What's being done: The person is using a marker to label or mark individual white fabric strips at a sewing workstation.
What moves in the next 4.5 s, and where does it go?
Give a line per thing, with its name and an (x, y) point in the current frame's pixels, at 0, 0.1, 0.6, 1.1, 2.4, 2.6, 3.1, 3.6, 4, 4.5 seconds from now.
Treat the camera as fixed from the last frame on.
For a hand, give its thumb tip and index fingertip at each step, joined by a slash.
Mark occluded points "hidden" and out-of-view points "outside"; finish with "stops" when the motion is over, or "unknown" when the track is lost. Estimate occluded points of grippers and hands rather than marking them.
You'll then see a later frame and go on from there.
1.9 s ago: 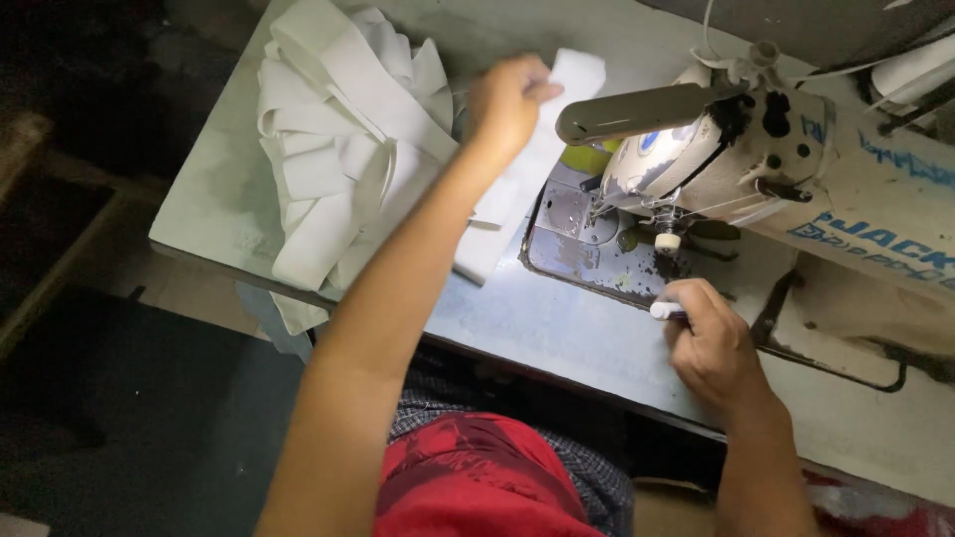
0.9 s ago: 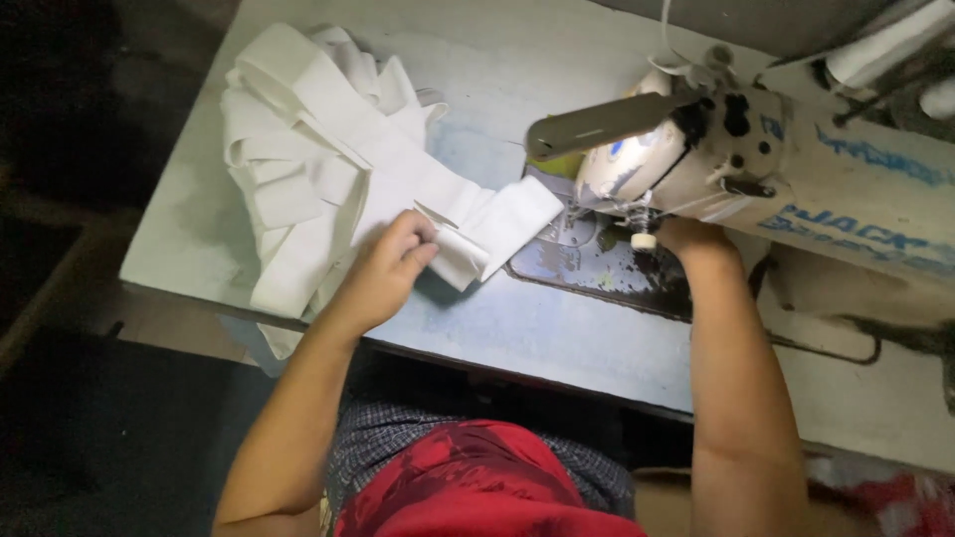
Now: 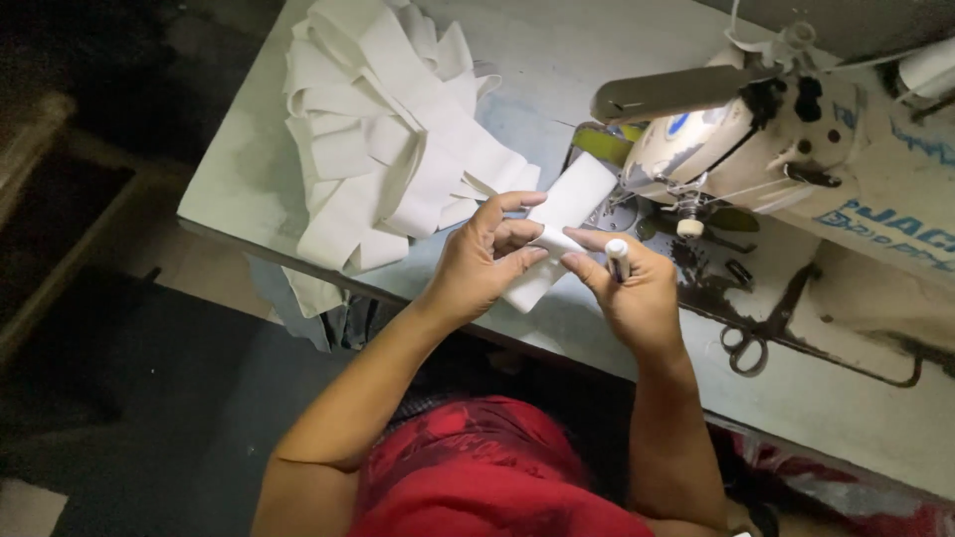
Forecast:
white marker with purple label: (618, 260) (626, 251) (647, 246) (581, 386) (649, 285) (645, 287) (699, 316) (701, 324) (700, 317) (680, 328)
white fabric strip: (560, 227) (560, 225) (564, 232) (531, 262) (556, 285) (560, 283) (563, 263) (604, 249) (609, 251) (616, 251)
left hand: (545, 255)/(542, 196) (541, 254)/(530, 184) (552, 242)/(550, 229) (544, 200)/(572, 183) (546, 235)/(586, 262) (579, 245)/(599, 251) (575, 255)/(583, 243) (610, 244)/(624, 233) (609, 248)/(628, 239) (610, 253)/(627, 239)
right hand: (562, 251)/(568, 226) (565, 236)/(572, 216) (584, 243)/(588, 223) (543, 345)/(533, 339) (582, 267)/(595, 258) (580, 264)/(593, 258) (712, 267)/(668, 268) (664, 283)/(678, 276) (666, 275)/(680, 268) (643, 286)/(657, 279)

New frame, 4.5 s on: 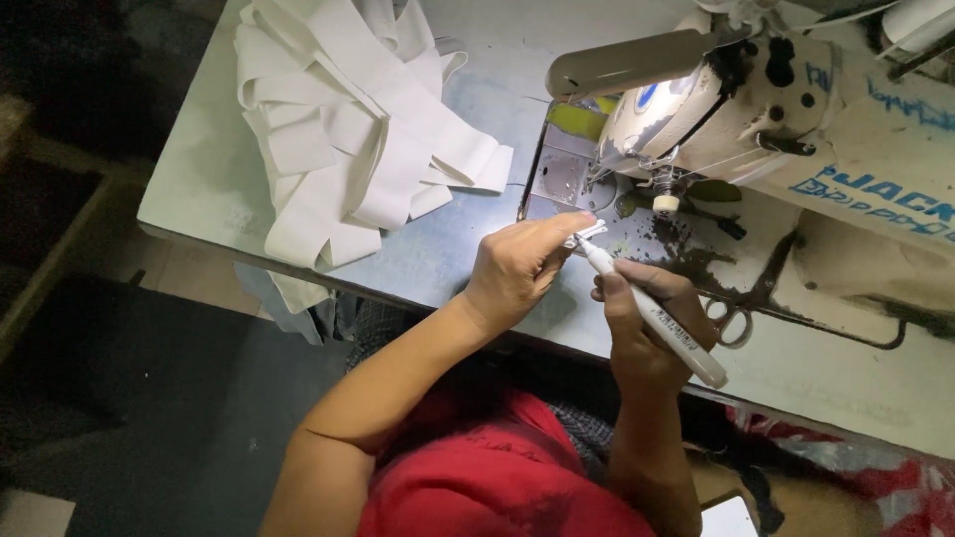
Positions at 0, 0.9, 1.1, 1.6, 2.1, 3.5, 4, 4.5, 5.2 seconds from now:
white marker with purple label: (651, 312) (685, 285) (722, 288) (694, 314) (672, 295) (657, 291) (647, 287) (656, 292) (645, 297)
white fabric strip: (585, 234) (631, 252) (625, 250) (568, 239) (584, 241) (573, 271) (579, 277) (571, 295) (556, 267)
left hand: (578, 236)/(595, 220) (607, 282)/(631, 219) (567, 250)/(575, 230) (577, 200)/(584, 190) (585, 226)/(606, 220) (568, 207)/(594, 212) (587, 236)/(599, 238) (583, 260)/(592, 266) (552, 216)/(570, 206)
right hand: (611, 270)/(626, 262) (647, 256)/(658, 259) (691, 251)/(713, 264) (700, 294)/(691, 261) (635, 260)/(652, 253) (624, 255)/(640, 250) (602, 259)/(633, 239) (614, 270)/(623, 256) (613, 264)/(629, 252)

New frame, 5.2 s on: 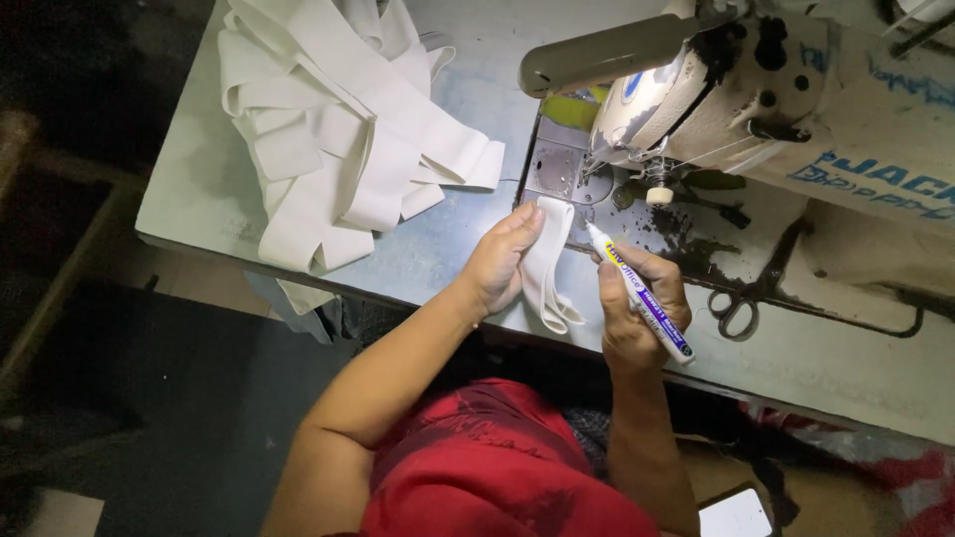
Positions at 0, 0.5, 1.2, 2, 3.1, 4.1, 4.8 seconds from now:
white marker with purple label: (639, 292) (606, 294) (642, 312) (642, 292) (666, 295) (652, 323) (548, 388)
white fabric strip: (548, 264) (551, 273) (504, 17) stops
white fabric strip: hidden hidden hidden (484, 236) (527, 233) (553, 240) (484, 236)
left hand: (544, 210)/(564, 199) (554, 210)/(570, 220) (408, 149)/(356, 120) (553, 284)/(556, 249) (567, 291)/(593, 259) (557, 282)/(588, 329) (468, 98)/(475, 93)
right hand: (604, 260)/(621, 246) (570, 256)/(587, 245) (614, 278)/(617, 258) (588, 270)/(614, 247) (639, 270)/(648, 256) (603, 286)/(615, 297) (520, 372)/(509, 374)

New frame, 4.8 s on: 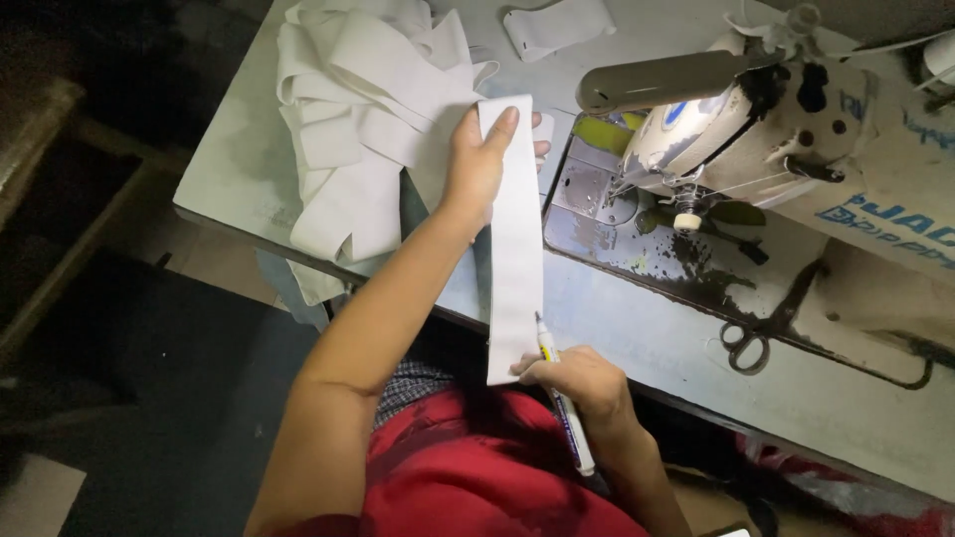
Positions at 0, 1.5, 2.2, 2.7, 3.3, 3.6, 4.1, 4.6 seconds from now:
white marker with purple label: (564, 397) (689, 310) (701, 344) (702, 332) (674, 342) (684, 336) (740, 350) (686, 350)
white fabric strip: (515, 243) (610, 293) (609, 281) (609, 282) (600, 278) (611, 302) (629, 297) (566, 272)
left hand: (513, 111)/(518, 108) (639, 270)/(646, 255) (619, 265)/(639, 256) (619, 267)/(639, 258) (609, 264)/(631, 248) (617, 293)/(637, 276) (561, 289)/(565, 288) (588, 249)/(589, 242)
right hand: (537, 378)/(527, 379) (647, 273)/(668, 273) (664, 298)/(684, 295) (671, 287)/(684, 284) (633, 296)/(651, 293) (650, 303)/(667, 284) (705, 302)/(727, 321) (686, 319)/(674, 294)

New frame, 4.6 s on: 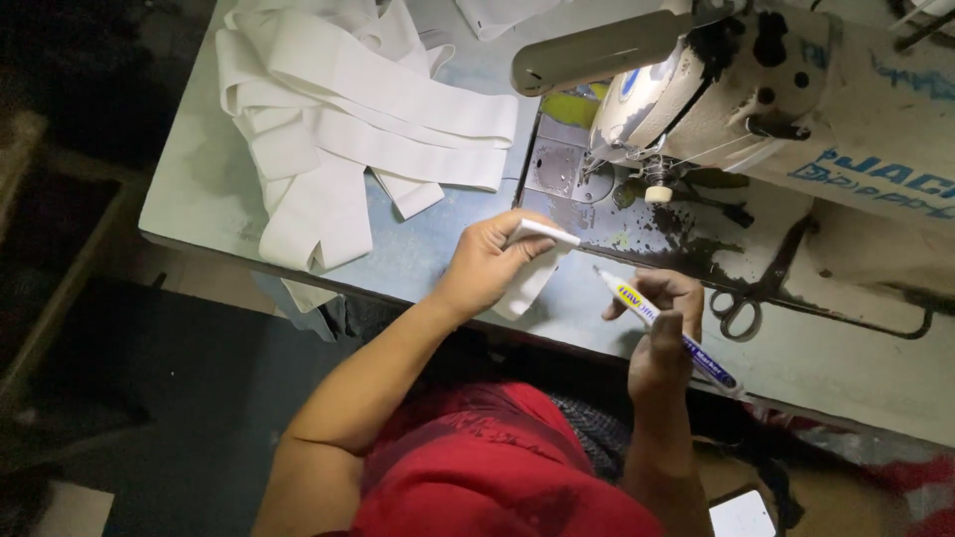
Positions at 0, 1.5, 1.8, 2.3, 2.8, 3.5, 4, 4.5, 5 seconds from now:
white marker with purple label: (667, 330) (613, 329) (630, 305) (630, 331) (654, 321) (644, 322) (593, 325) (628, 334) (636, 314)
white fabric strip: (537, 261) (550, 295) (541, 292) (535, 387) (544, 267) (527, 291) (533, 296) (482, 36) (482, 36)
white fabric strip: (391, 82) (391, 82) (391, 82) (391, 82) (391, 82) (391, 82) (391, 82) (391, 82) (488, 171)
left hand: (557, 235)/(558, 227) (545, 240)/(565, 240) (550, 256)/(554, 259) (557, 357)/(559, 383) (554, 263)/(566, 251) (522, 233)/(549, 234) (527, 234)/(549, 234) (412, 53)/outside (480, 214)/(470, 206)
right hand: (664, 298)/(651, 272) (565, 282)/(586, 273) (572, 283)/(609, 255) (591, 334)/(606, 334) (618, 285)/(633, 277) (611, 291)/(623, 282) (573, 286)/(585, 283) (599, 300)/(613, 294) (606, 290)/(615, 267)

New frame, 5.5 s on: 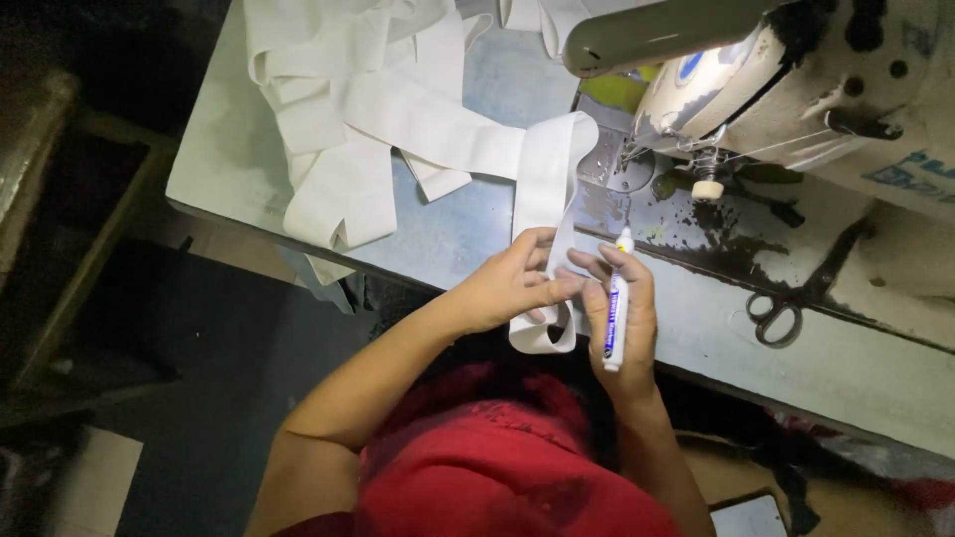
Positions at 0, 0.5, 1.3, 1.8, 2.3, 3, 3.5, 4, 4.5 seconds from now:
white marker with purple label: (618, 300) (646, 299) (597, 381) (577, 405) (637, 424) (654, 303) (660, 299) (687, 352) (677, 340)
white fabric strip: (546, 224) (580, 249) (536, 274) (501, 225) (517, 233) (569, 303) (584, 282) (569, 257) (576, 264)
left hand: (577, 293)/(565, 237) (557, 292)/(581, 264) (539, 214)/(567, 194) (486, 76)/(496, 61) (479, 77)/(487, 73) (592, 244)/(609, 250) (602, 274)/(597, 261) (582, 249)/(587, 244) (583, 259)/(592, 255)
right hand: (587, 280)/(603, 248) (583, 299)/(627, 261) (575, 362)/(556, 361) (549, 385)/(536, 391) (597, 393)/(596, 408) (602, 275)/(634, 264) (604, 267)/(639, 259) (646, 299)/(664, 287) (631, 286)/(647, 275)

